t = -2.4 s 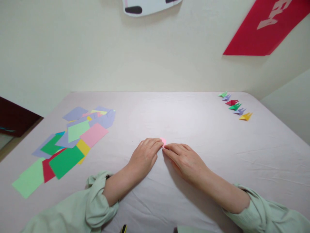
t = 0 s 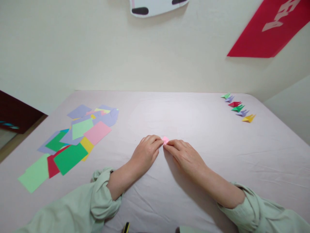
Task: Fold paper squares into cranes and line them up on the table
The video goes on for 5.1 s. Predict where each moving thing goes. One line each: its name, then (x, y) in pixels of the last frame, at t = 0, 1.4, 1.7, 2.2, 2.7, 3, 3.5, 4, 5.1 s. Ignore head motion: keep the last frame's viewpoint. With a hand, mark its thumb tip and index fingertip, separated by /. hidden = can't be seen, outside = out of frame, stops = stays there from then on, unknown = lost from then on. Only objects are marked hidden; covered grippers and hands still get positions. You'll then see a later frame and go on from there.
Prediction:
small pink folded origami paper: (165, 140) (164, 139) (165, 140) (165, 142) (164, 142) (162, 140) (162, 118) (161, 117) (163, 124)
left hand: (157, 147)/(165, 144) (153, 138)/(162, 140) (157, 143)/(165, 145) (157, 142)/(164, 145) (166, 147)/(165, 141) (164, 141)/(162, 143) (164, 116)/(161, 122) (162, 118)/(161, 120) (163, 120)/(161, 122)
right hand: (172, 152)/(164, 148) (171, 153)/(162, 143) (171, 154)/(164, 147) (177, 159)/(167, 157) (171, 141)/(168, 140) (164, 138)/(166, 139) (161, 119)/(165, 128) (162, 120)/(163, 129) (166, 122)/(165, 123)

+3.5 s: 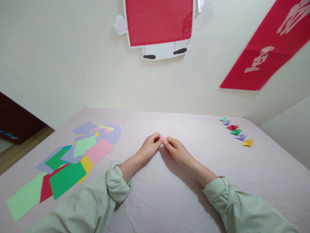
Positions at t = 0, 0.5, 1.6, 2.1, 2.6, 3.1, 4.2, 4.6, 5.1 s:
small pink folded origami paper: (164, 140) (164, 139) (165, 146) stops
left hand: (166, 138)/(163, 144) (164, 140)/(164, 141) (165, 142)/(163, 143) (166, 143)/(163, 147) (165, 145)/(165, 147) (164, 144)/(163, 147) (161, 146)/(165, 146) (165, 145)/(164, 147) (164, 145)/(164, 147)
right hand: (164, 141)/(167, 149) (164, 141)/(165, 151) (168, 144)/(167, 145) (170, 143)/(169, 143) (167, 144)/(167, 148) (167, 143)/(167, 149) (166, 144)/(167, 148) (167, 146)/(166, 148) (170, 146)/(166, 147)

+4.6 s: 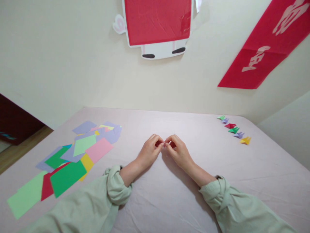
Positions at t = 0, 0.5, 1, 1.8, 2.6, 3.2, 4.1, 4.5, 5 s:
left hand: (164, 144)/(164, 145) (163, 144)/(163, 146) (164, 145)/(164, 143) (162, 141)/(161, 142) (162, 142)/(159, 141) (159, 142)/(161, 141) (159, 140)/(161, 140) (163, 140)/(161, 142) (162, 142)/(163, 141)

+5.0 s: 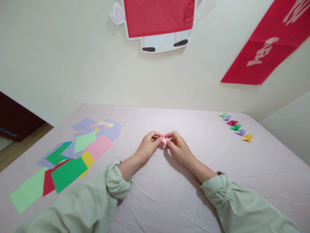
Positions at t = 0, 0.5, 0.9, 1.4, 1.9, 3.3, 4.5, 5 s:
left hand: (163, 138)/(163, 137) (162, 138)/(164, 134) (162, 137)/(164, 134) (162, 137)/(164, 134) (161, 139)/(165, 135) (163, 139)/(162, 141) (164, 136)/(161, 145) (164, 136)/(163, 143)

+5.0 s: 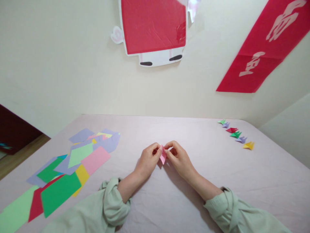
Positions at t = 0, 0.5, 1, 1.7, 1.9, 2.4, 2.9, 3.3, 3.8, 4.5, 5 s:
small pink folded origami paper: (163, 155) (164, 156) (162, 159) (162, 153) (162, 153) (162, 153) (165, 148) stops
left hand: (164, 147)/(163, 155) (164, 148)/(164, 155) (163, 148)/(161, 155) (161, 144)/(162, 151) (161, 145)/(164, 149) (161, 144)/(163, 148) (165, 150)/(167, 148) (164, 150)/(165, 149) (163, 150)/(163, 151) (161, 148)/(163, 151) (162, 153)/(168, 146)

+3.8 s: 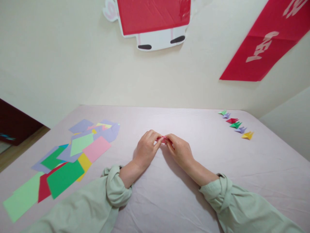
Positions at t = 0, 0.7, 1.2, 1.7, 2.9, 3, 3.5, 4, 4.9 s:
left hand: (163, 139)/(162, 141) (161, 138)/(162, 141) (161, 143)/(168, 135) (161, 146)/(167, 142) (163, 140)/(160, 142) (162, 141)/(160, 143) (160, 139)/(160, 140) stops
right hand: (167, 141)/(163, 142) (166, 140)/(165, 145) (168, 138)/(168, 143) (169, 138)/(169, 143) (167, 140)/(168, 142) (167, 140)/(168, 142) (167, 141)/(167, 141) (169, 139)/(168, 140) (169, 138)/(169, 139)

